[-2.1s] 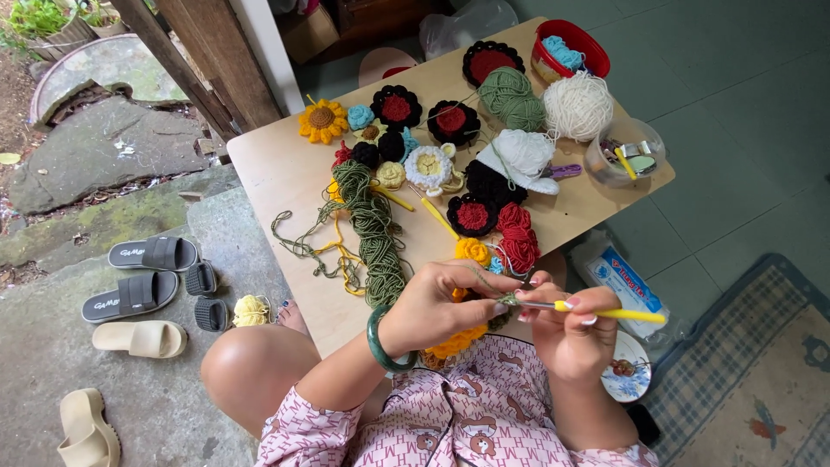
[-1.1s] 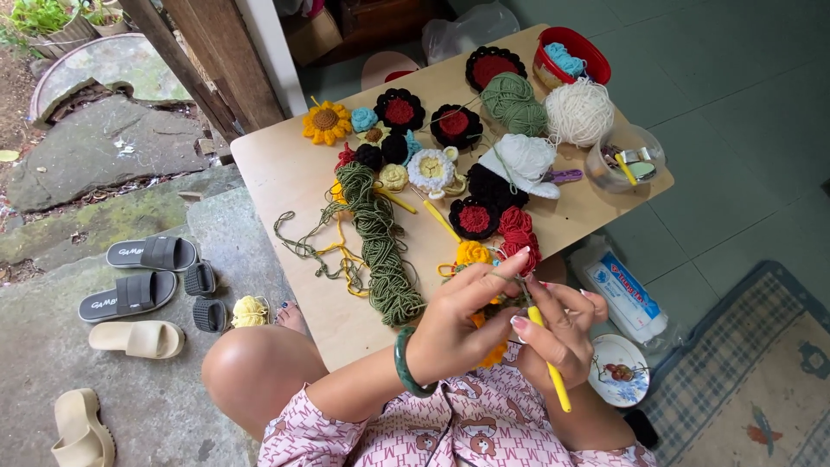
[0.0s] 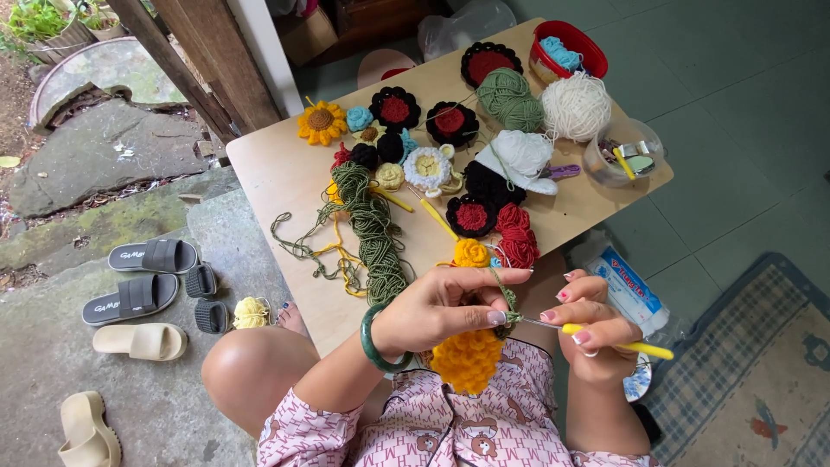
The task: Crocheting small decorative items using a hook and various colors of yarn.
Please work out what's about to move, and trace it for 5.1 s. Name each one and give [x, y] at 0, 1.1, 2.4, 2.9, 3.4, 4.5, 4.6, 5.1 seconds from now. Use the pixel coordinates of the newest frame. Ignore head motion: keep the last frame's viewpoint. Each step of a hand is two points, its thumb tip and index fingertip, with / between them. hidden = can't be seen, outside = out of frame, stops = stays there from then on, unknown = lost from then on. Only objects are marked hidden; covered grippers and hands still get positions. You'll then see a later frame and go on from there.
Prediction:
yellow-handled crochet hook: [597, 336] [595, 324] [557, 364] [578, 353] [591, 312] [552, 337] [542, 327] [561, 338]
orange and green crochet piece: [469, 353] [476, 351] [493, 339] [494, 355] [496, 324] [481, 310] [480, 316] [473, 371]
left hand: [492, 319]/[523, 277] [516, 326]/[526, 292] [506, 311]/[510, 274] [507, 322]/[520, 289] [495, 306]/[515, 281] [513, 300]/[524, 252] [508, 304]/[521, 259] [513, 329]/[529, 256]
right hand: [581, 340]/[583, 346] [585, 333]/[572, 332] [531, 340]/[541, 349] [556, 351]/[559, 352] [585, 321]/[576, 317] [525, 322]/[511, 327] [508, 315]/[510, 314] [549, 353]/[544, 354]

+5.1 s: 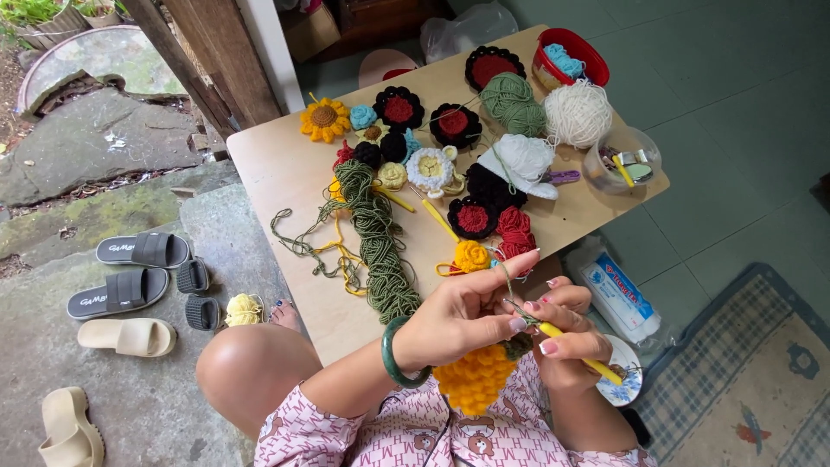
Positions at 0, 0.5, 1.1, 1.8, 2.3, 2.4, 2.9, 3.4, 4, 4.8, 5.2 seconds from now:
yellow-handled crochet hook: [563, 340] [580, 352] [568, 348] [606, 340] [603, 356] [598, 358] [568, 375] [577, 355] [603, 352] [549, 377] [543, 374]
orange and green crochet piece: [476, 371] [465, 357] [484, 321] [479, 361] [497, 342] [497, 347] [496, 331] [495, 342] [485, 332] [506, 342] [500, 335]
left hand: [516, 329]/[534, 258] [502, 330]/[528, 256] [511, 335]/[540, 275] [511, 330]/[534, 278] [505, 329]/[523, 281] [504, 326]/[525, 274] [511, 320]/[519, 271] [517, 335]/[525, 268] [507, 335]/[524, 264] [517, 323]/[525, 285] [511, 323]/[502, 256]
right hand: [550, 354]/[545, 356] [566, 361]/[559, 364] [553, 354]/[545, 353] [600, 343]/[589, 343] [577, 351]/[580, 352] [576, 354]/[576, 352] [533, 352]/[542, 362] [566, 360]/[560, 351] [587, 352]/[585, 352] [528, 339]/[529, 368] [545, 332]/[526, 358]

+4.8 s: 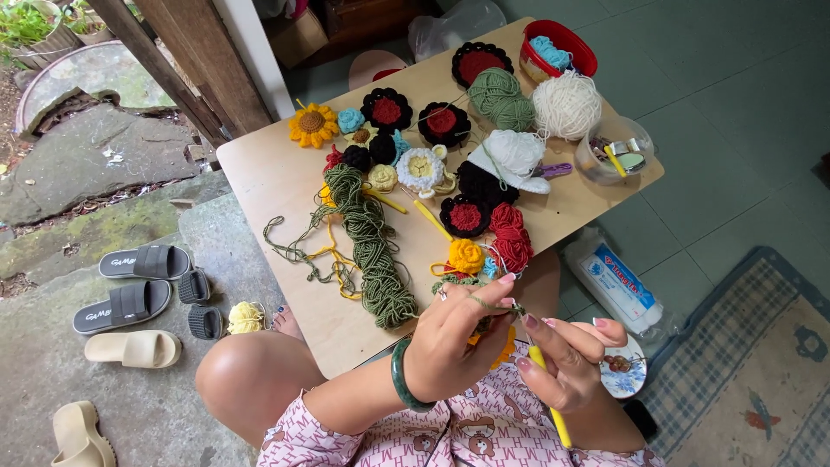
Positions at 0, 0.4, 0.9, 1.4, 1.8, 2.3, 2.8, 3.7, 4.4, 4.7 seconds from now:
yellow-handled crochet hook: [542, 374] [536, 370] [542, 356] [576, 350] [586, 333] [571, 343] [557, 342] [583, 353] [584, 324] [565, 351]
orange and green crochet piece: [494, 341] [489, 334] [503, 344] [480, 341] [495, 348] [481, 364] [479, 349] [463, 379] [464, 367] [468, 375]
left hand: [505, 321]/[509, 283] [500, 322]/[487, 255] [513, 331]/[503, 260] [490, 318]/[494, 253] [503, 326]/[514, 271] [504, 337]/[511, 259] [505, 325]/[502, 246] [496, 332]/[497, 252] [509, 339]/[514, 263] [507, 338]/[513, 274]
right hand: [520, 336]/[521, 365] [537, 328]/[518, 356] [526, 338]/[523, 349] [558, 341]/[556, 345] [575, 338]/[571, 332] [549, 340]/[544, 339] [533, 338]/[534, 339] [563, 358]/[559, 364] [584, 336]/[579, 340] [546, 355]/[542, 357]

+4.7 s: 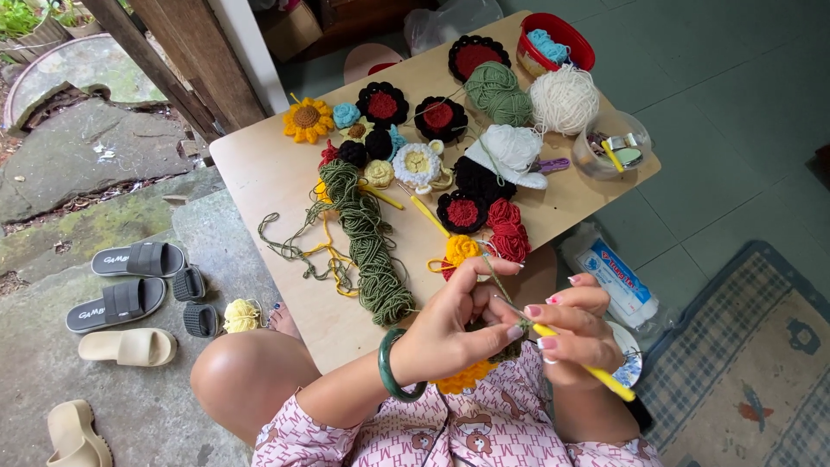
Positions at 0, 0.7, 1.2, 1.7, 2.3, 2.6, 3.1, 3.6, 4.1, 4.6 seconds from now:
yellow-handled crochet hook: [565, 348] [595, 333] [595, 352] [592, 357] [577, 377] [581, 372] [560, 361] [550, 356] [595, 348] [597, 317]
orange and green crochet piece: [467, 371] [466, 332] [467, 329] [464, 324] [471, 329] [476, 357] [489, 351] [490, 369] [465, 361] [466, 352]
left hand: [507, 335]/[514, 270] [498, 325]/[496, 303] [497, 330]/[514, 293] [493, 325]/[511, 290] [495, 326]/[502, 305] [495, 325]/[498, 281] [507, 315]/[493, 263] [512, 328]/[508, 266] [496, 324]/[508, 271] [496, 319]/[509, 274]
right hand: [546, 352]/[542, 354] [584, 338]/[577, 334] [571, 348]/[569, 349] [569, 355]/[567, 355] [536, 351]/[552, 366] [550, 345]/[562, 359] [533, 330]/[546, 351] [518, 332]/[528, 347] [584, 348]/[576, 344] [600, 324]/[588, 319]

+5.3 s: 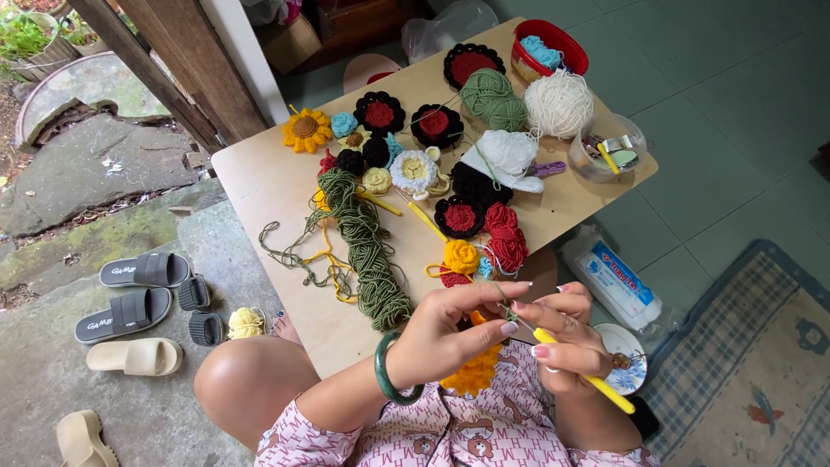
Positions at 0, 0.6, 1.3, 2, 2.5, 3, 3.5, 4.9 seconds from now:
yellow-handled crochet hook: [568, 358] [579, 364] [593, 331] [584, 317] [588, 320] [563, 308] [585, 330] [549, 373]
orange and green crochet piece: [472, 363] [475, 384] [455, 356] [473, 351] [468, 327] stops
left hand: [506, 331]/[523, 291] [501, 341]/[522, 287] [489, 326]/[497, 326] [508, 331]/[518, 293] [495, 331]/[512, 291] [496, 338]/[513, 302] [491, 333]/[502, 291] [501, 327]/[502, 281]
right hand: [539, 356]/[541, 358] [555, 367]/[551, 371] [595, 341]/[588, 345] [581, 329]/[580, 329] [585, 331]/[582, 329] [576, 316]/[570, 322] [582, 343]/[572, 343] [521, 349]/[528, 360]

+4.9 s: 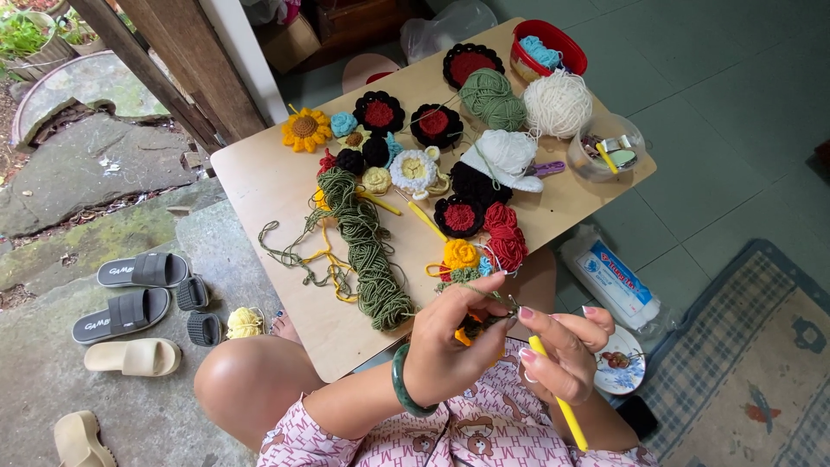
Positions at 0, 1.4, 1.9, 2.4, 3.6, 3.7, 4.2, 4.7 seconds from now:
yellow-handled crochet hook: [549, 372] [574, 353] [554, 353] [580, 347] [577, 337] [581, 320] [592, 320] [594, 320]
orange and green crochet piece: [468, 328] [476, 354] [474, 328] [486, 376] [472, 326] [475, 341] [469, 326] [482, 357]
left hand: [500, 327]/[501, 280] [502, 332]/[512, 300] [492, 327]/[516, 287] [513, 349]/[529, 276] [503, 333]/[512, 273] [505, 335]/[514, 274] [497, 325]/[508, 272] [501, 335]/[512, 282]
right hand: [520, 349]/[528, 359] [554, 353]/[550, 353] [523, 347]/[528, 352] [538, 350]/[566, 358] [563, 346]/[559, 350] [572, 334]/[574, 334] [593, 327]/[580, 325] [594, 330]/[586, 328]

